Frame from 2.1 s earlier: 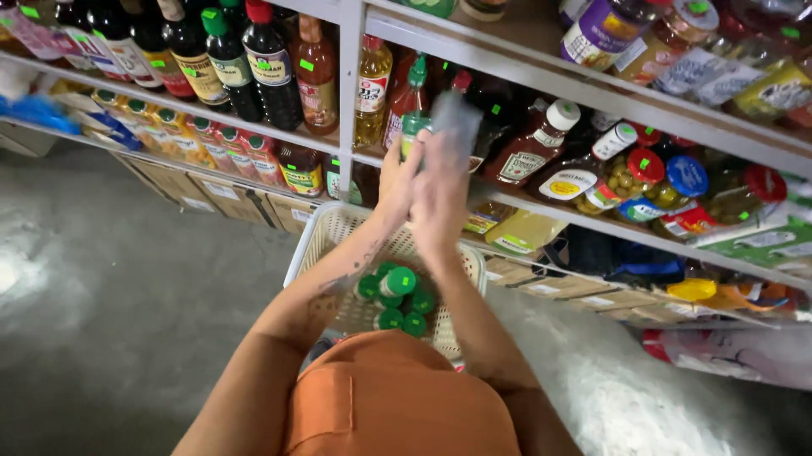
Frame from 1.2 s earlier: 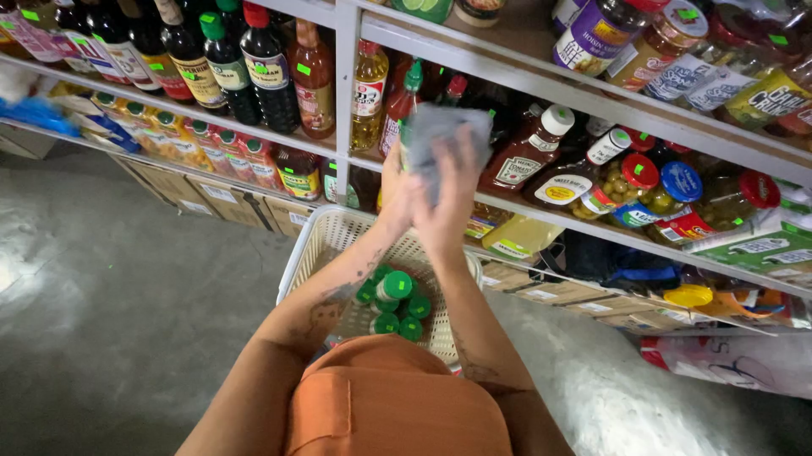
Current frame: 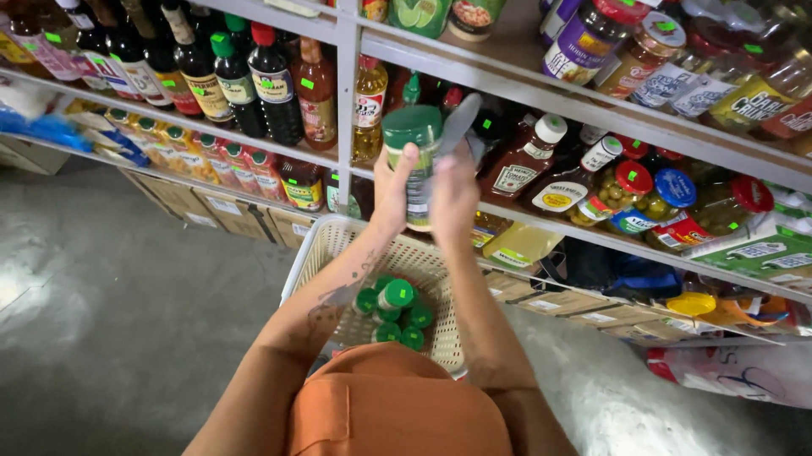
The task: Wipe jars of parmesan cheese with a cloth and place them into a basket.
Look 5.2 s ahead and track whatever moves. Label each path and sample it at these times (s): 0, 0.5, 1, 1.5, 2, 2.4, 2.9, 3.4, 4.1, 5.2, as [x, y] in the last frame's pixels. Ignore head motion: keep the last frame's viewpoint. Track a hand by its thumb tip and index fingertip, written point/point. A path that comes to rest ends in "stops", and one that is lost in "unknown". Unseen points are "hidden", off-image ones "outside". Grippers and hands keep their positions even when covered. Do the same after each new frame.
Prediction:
green-label parmesan jar: [416, 165] [406, 149] [426, 166] [426, 154] [423, 179] [411, 148] [426, 178] [444, 179] [409, 150] [410, 155]
gray cloth: [457, 129] [431, 224] [473, 135] [432, 230] [454, 142] [441, 187] [440, 155] [482, 141] [422, 170] [434, 200]
left hand: [410, 150]/[413, 133] [375, 134]/[402, 122] [419, 145]/[425, 141] [396, 136]/[406, 118] [432, 168]/[410, 148] [397, 139]/[431, 143] [444, 197]/[414, 149] [451, 212]/[430, 152] [410, 148]/[403, 137] [395, 144]/[405, 128]
right hand: [440, 165]/[446, 158] [455, 179]/[437, 165] [442, 161]/[452, 137] [460, 185]/[440, 172] [455, 160]/[463, 131] [419, 213]/[433, 180] [439, 156]/[445, 139] [471, 123]/[472, 125] [445, 174]/[451, 152] [444, 180]/[433, 174]

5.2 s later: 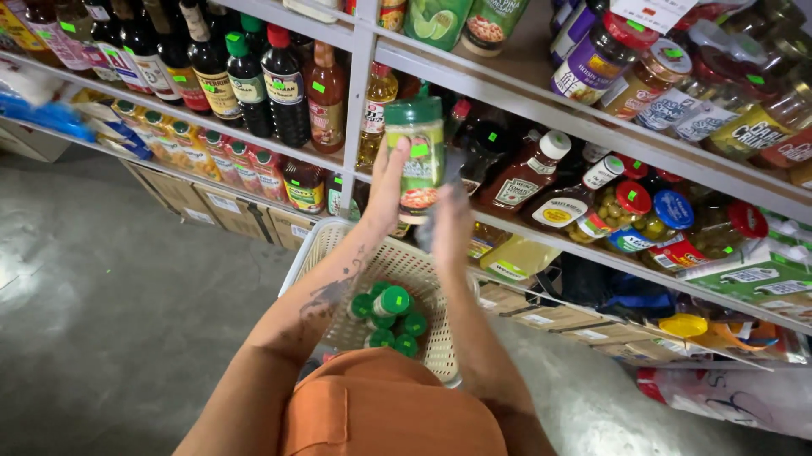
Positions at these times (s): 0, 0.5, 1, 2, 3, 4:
green-label parmesan jar: [417, 157] [404, 144] [445, 194] [418, 151] [419, 156] [438, 181]
gray cloth: [439, 203] [427, 216] [451, 166] [439, 189] [451, 164] [466, 165]
left hand: [403, 145]/[413, 130] [384, 141]/[379, 119] [459, 216]/[443, 160] [418, 150]/[412, 127] [416, 152]/[417, 138] [429, 156]/[425, 145]
right hand: [450, 183]/[439, 177] [460, 193]/[453, 175] [453, 141]/[457, 143] [456, 183]/[441, 170] [446, 180]/[440, 158] [469, 140]/[478, 112]

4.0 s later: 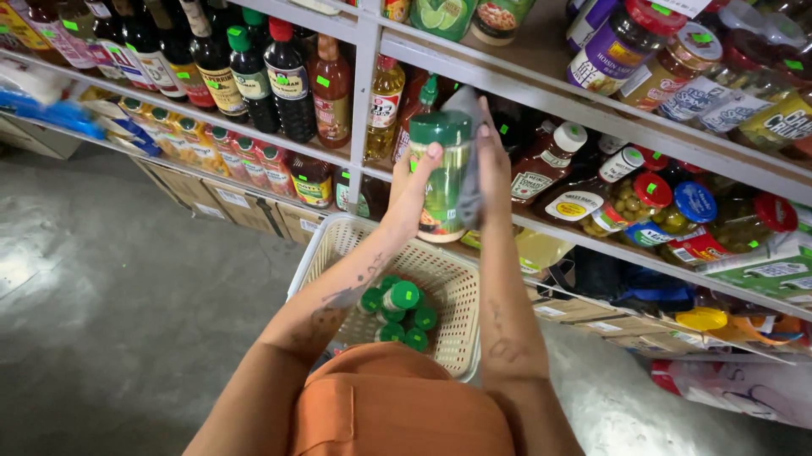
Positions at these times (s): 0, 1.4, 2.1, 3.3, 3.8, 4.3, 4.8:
green-label parmesan jar: [440, 175] [452, 186] [558, 9] outside stops
gray cloth: [469, 158] [474, 167] [516, 127] [515, 84] stops
left hand: [431, 149]/[427, 137] [467, 214]/[443, 155] [517, 81]/outside [499, 19]/outside [497, 18]/outside [497, 12]/[463, 3] [493, 12]/[459, 15]
right hand: [473, 132]/[482, 103] [476, 143]/[461, 145] [497, 74]/[553, 26] [489, 43]/[529, 16] [484, 46]/outside [491, 38]/outside [491, 37]/outside

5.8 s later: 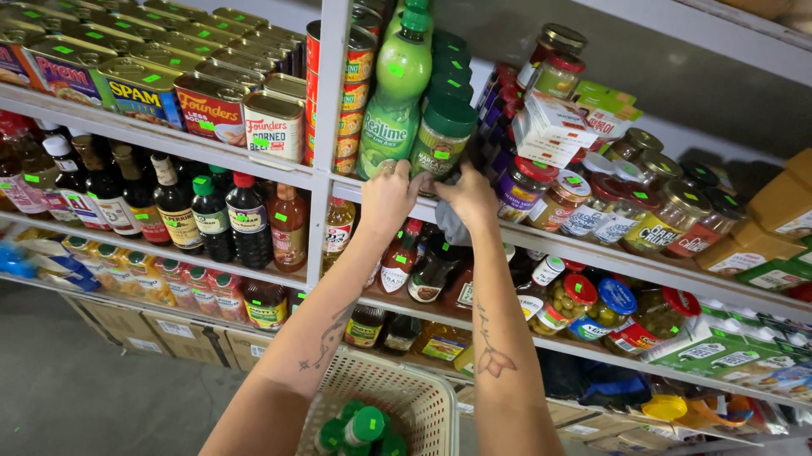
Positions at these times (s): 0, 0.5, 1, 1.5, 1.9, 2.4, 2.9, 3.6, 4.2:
green-label parmesan jar: [441, 139] [439, 138] [436, 139] [449, 174] stops
white-label parmesan jar: [363, 427] [363, 427] [363, 427] [363, 427] [363, 427] [370, 426] [409, 377] [456, 328] [444, 317]
gray cloth: [450, 220] [453, 219] [450, 219] [420, 338] outside outside [438, 389] [479, 329] [470, 312]
left hand: [427, 173]/[403, 177] [425, 173]/[402, 175] [421, 176]/[401, 178] [380, 305]/[383, 294] [347, 434]/[342, 435] [368, 453]/[364, 398] [409, 406]/[401, 349] [452, 306]/[452, 288] [442, 294]/[440, 284]
right hand: [426, 186]/[455, 156] [443, 183]/[453, 170] [446, 180]/[457, 175] [423, 325]/[430, 309] [382, 442]/[390, 412] [370, 441]/[378, 395] [442, 335]/[435, 335] [483, 306]/[475, 290] [465, 318]/[469, 295]

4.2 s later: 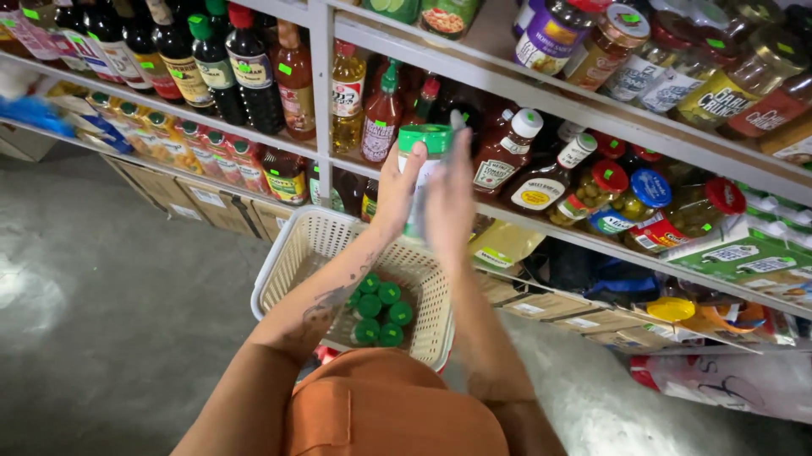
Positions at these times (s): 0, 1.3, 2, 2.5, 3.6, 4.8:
white-label parmesan jar: [422, 175] [429, 149] [425, 166] [431, 128] [415, 147] [405, 146]
gray cloth: [444, 165] [431, 224] [459, 137] [454, 184] [416, 188] [416, 205]
left hand: [418, 145]/[422, 140] [395, 134]/[407, 123] [413, 142]/[429, 146] [390, 118]/[415, 112] [394, 133]/[419, 130] [386, 125]/[404, 127]
right hand: [436, 168]/[447, 148] [450, 185]/[443, 165] [441, 149]/[462, 115] [447, 184]/[477, 165] [413, 161]/[450, 125] [429, 171]/[444, 135]

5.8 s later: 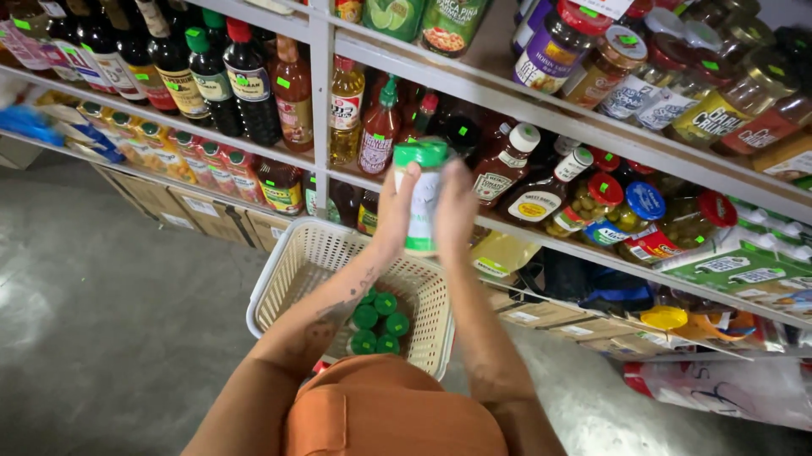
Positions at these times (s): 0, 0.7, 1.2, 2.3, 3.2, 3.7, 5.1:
white-label parmesan jar: [420, 196] [414, 193] [419, 182] [426, 177] [544, 14] outside outside
gray cloth: [452, 190] [443, 149] [449, 169] [456, 219] [492, 145] [501, 100] [491, 112]
left hand: [412, 166]/[419, 165] [410, 164]/[419, 159] [427, 171]/[414, 164] [445, 180]/[414, 142] [530, 93]/[509, 3] [511, 48]/outside [491, 41]/[482, 41]
right hand: [452, 167]/[442, 167] [419, 184]/[437, 153] [441, 188]/[463, 170] [468, 196]/[462, 181] [490, 101]/[566, 52] [511, 56]/[571, 11] [504, 76]/[532, 45]

